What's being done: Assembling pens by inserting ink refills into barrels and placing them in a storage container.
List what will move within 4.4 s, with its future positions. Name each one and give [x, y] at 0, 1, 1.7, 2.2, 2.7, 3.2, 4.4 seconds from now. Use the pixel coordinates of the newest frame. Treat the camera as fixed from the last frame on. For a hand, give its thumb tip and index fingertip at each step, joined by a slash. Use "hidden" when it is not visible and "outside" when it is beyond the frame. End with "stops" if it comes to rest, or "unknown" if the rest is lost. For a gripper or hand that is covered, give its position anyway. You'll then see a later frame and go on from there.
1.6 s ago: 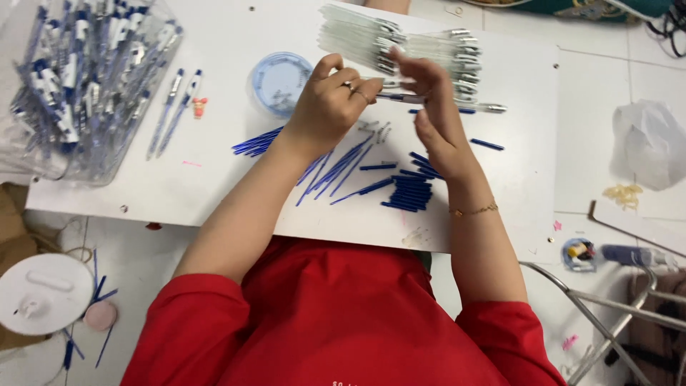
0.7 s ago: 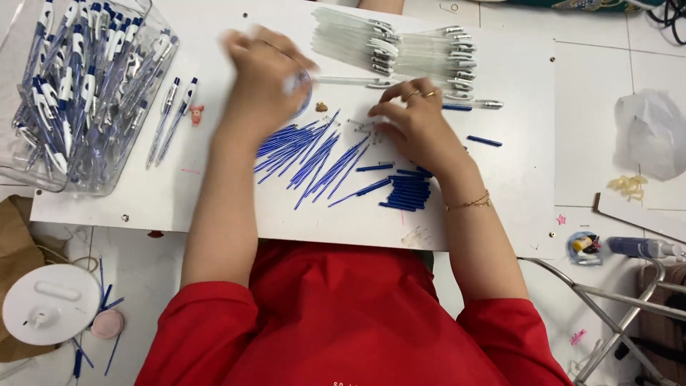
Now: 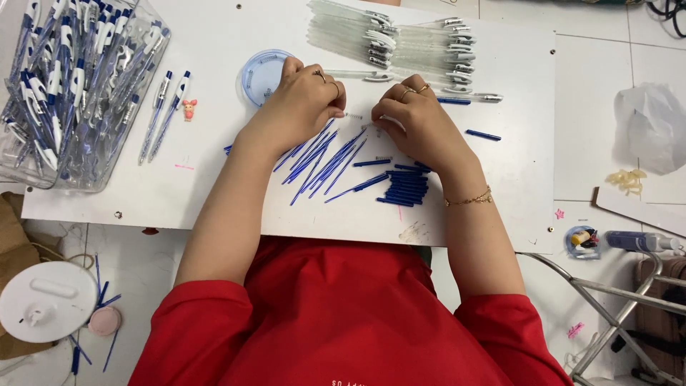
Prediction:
clear pen barrel with white clip: [355, 74] [355, 74] [355, 74] [355, 74] [355, 74] [355, 74] [437, 61]
thin blue ink refill: hidden [335, 155] [342, 141] [342, 132] [356, 106] [335, 80] [348, 96]
small metal spring: hidden hidden hidden [371, 116] [382, 101] [351, 63] [368, 84]
left hand: [341, 112]/[337, 112] [358, 140]/[351, 126] [373, 131]/[356, 116] [340, 133]/[333, 130] [351, 106]/[346, 105] [330, 85]/[334, 73] [344, 104]/[350, 92]
right hand: [379, 123]/[376, 119] [378, 120]/[374, 119] [372, 122]/[370, 121] [380, 113]/[379, 112] [387, 102]/[387, 100] [430, 98]/[429, 86] [414, 72]/[411, 60]

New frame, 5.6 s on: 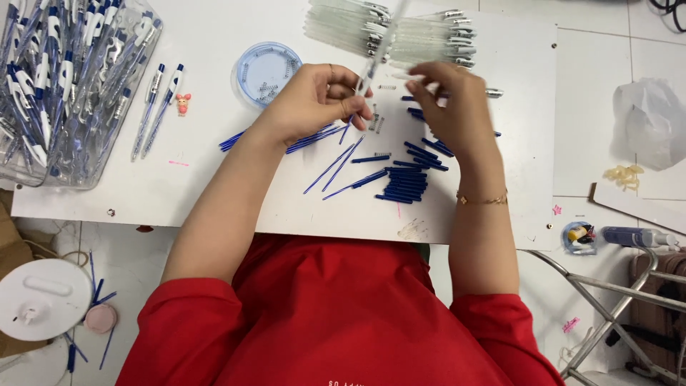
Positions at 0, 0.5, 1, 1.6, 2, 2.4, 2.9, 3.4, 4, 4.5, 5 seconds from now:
clear pen barrel with white clip: [382, 48] [307, 20] [298, 16] [298, 19] [296, 20] [299, 21] [315, 28] [320, 49] [399, 53] [365, 67] [353, 51]
thin blue ink refill: [355, 113] [324, 73] [324, 63] [328, 63] [329, 65] [330, 61] [334, 53] [330, 55] [398, 53] [364, 65] [351, 47]
dark blue pen plunger: hidden [415, 110] [372, 101] [364, 105] [365, 103] [366, 101] [363, 89] [382, 86] hidden hidden hidden
left hand: [364, 106]/[367, 93] [322, 49]/[320, 40] [321, 44]/[317, 36] [325, 46]/[321, 37] [325, 47]/[319, 34] [326, 44]/[320, 32] [345, 59]/[342, 47] [379, 93]/[380, 85] [392, 113]/[396, 96] [393, 111]/[396, 102] [387, 106]/[379, 122]
right hand: [411, 87]/[408, 72] [415, 112]/[416, 109] [367, 107]/[364, 96] [354, 105]/[355, 97] [354, 104]/[355, 97] [354, 100]/[356, 93] [357, 95]/[360, 90] [383, 90]/[383, 85] [431, 89]/[380, 50] [459, 90]/[403, 37] [424, 129]/[406, 41]

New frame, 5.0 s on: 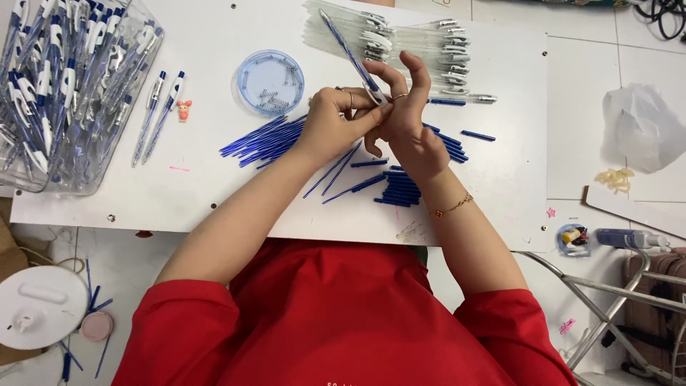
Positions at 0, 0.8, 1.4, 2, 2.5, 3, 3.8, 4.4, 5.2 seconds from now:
clear pen barrel with white clip: [353, 58] [60, 31] hidden hidden hidden hidden hidden hidden hidden
thin blue ink refill: [341, 169] [341, 169] [341, 169] [341, 169] [341, 169] [341, 169] [340, 162] [430, 82] [416, 85]
clear pen barrel with silver clip: [459, 96] [459, 96] [459, 96] [459, 96] [459, 96] [475, 124] [474, 115] stops
small metal spring: hidden hidden hidden hidden hidden hidden hidden [344, 86] [366, 93]
left hand: [384, 111]/[377, 127] [65, 29]/[84, 22] [279, 46]/[280, 45] [347, 119]/[347, 119] [327, 73]/[333, 67] [313, 79]/[322, 73] [320, 73]/[317, 79] [335, 81]/[337, 83] [365, 98]/[364, 92]
right hand: [421, 133]/[403, 49] [436, 64]/[428, 54] [421, 99]/[423, 51] [412, 95]/[404, 83] [421, 91]/[416, 83] [414, 93]/[411, 86] [351, 167]/[345, 155] [415, 66]/[431, 76] [411, 76]/[430, 58]

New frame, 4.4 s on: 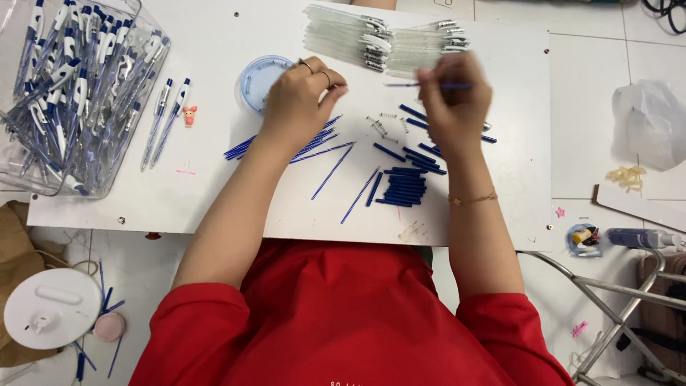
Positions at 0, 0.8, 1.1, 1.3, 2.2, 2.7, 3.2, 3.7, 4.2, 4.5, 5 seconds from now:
thin blue ink refill: [431, 85] [417, 88] [408, 95] [392, 100] [291, 11] [289, 9] [306, 9] [296, 21] [329, 21] [311, 19] [335, 27]
clear pen barrel with silver clip: hidden hidden hidden hidden [418, 60] [372, 76] [377, 77] [375, 76] [365, 101] [310, 110] [303, 76]
small metal spring: [346, 90] [368, 97] [369, 101] hidden hidden hidden hidden hidden hidden hidden hidden
left hand: [337, 85]/[340, 88] [367, 102]/[366, 96] [368, 107]/[369, 101] [369, 112]/[370, 104] [319, 52]/[320, 46] [322, 48]/[321, 43] [331, 51]/[332, 48] [330, 52]/[333, 47] [339, 61]/[351, 58] [311, 53]/[320, 52] [317, 64]/[329, 68]
right hand: [416, 69]/[433, 79] [412, 79]/[431, 61] [395, 90]/[409, 71] [381, 100]/[391, 79] [437, 62]/[429, 55] [393, 82]/[388, 74] [399, 77]/[392, 69] [398, 82]/[387, 72] [371, 95]/[372, 96] [386, 147]/[384, 136] [390, 126]/[389, 120]

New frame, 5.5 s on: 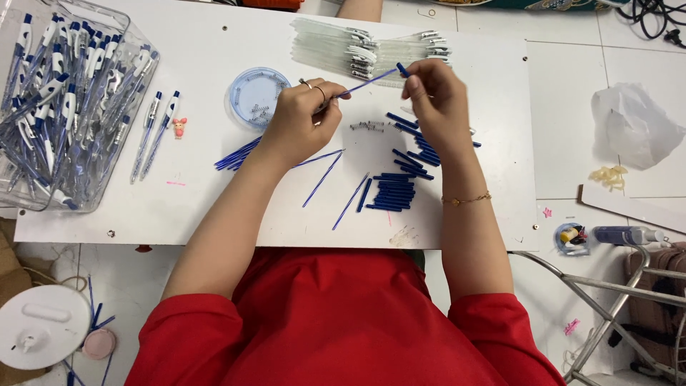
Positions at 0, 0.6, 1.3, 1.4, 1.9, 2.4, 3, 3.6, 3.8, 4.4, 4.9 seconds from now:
thin blue ink refill: [367, 83] [374, 89] [361, 108] [353, 114] hidden hidden hidden hidden hidden hidden hidden
clear pen barrel with silver clip: hidden hidden [338, 115] [340, 117] [337, 116] [339, 116] [257, 98] outside hidden hidden hidden
dark blue pen plunger: [403, 71] [416, 77] [392, 95] [371, 108] [362, 110] [354, 114] hidden hidden hidden hidden hidden
left hand: [333, 103]/[347, 97] [338, 109]/[351, 101] [348, 120]/[362, 83] [353, 123]/[365, 87] [348, 120]/[359, 78] [349, 119]/[355, 78] [299, 98]/[323, 64] outside [63, 94]/[32, 45] [285, 154]/[281, 145] [308, 97]/[305, 94]
right hand: [404, 78]/[404, 73] [420, 73]/[414, 73] [390, 91]/[392, 98] [378, 102]/[379, 106] [374, 103]/[361, 88] [370, 118]/[345, 78] [370, 156]/[368, 108] [373, 162]/[366, 155] [375, 155]/[367, 149] [388, 127]/[376, 128] [383, 95]/[383, 91]

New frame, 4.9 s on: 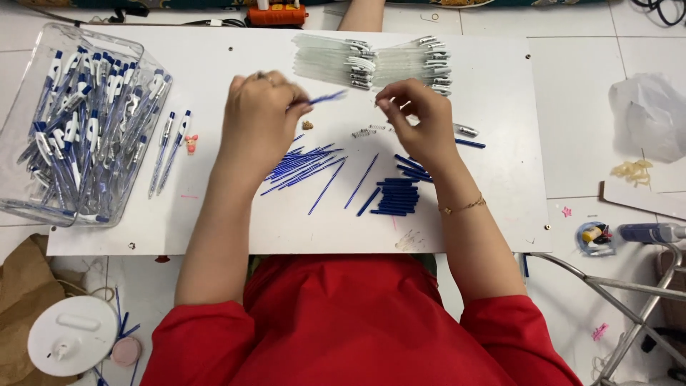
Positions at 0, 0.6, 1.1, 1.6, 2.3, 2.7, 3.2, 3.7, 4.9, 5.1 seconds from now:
thin blue ink refill: [313, 102] [360, 106] [359, 108] [391, 84] [421, 95] [402, 93] [386, 100] [375, 120] stops
thin blue ink refill: [316, 99] [359, 99] [356, 100] [320, 95] [334, 128] [334, 128] [334, 128] [334, 128] hidden hidden
clear pen barrel with silver clip: hidden hidden hidden hidden [338, 93] [338, 89] [335, 89] [337, 108] [308, 117] [308, 112]
left hand: [306, 107]/[303, 104] [353, 114]/[360, 116] [351, 115]/[356, 116] [318, 95]/[317, 92] [321, 95]/[331, 86] [322, 86]/[334, 84] [321, 84]/[331, 81] [336, 105]/[344, 97] [348, 124]/[350, 136] [347, 115]/[352, 112]
right hand: [379, 100]/[379, 97] [409, 74]/[409, 72] [369, 104]/[372, 98] [419, 73]/[412, 70] [441, 62]/[431, 68] [393, 87]/[392, 92] [383, 102]/[383, 106] [374, 119]/[375, 119] [381, 140]/[344, 101] [366, 122]/[379, 61]

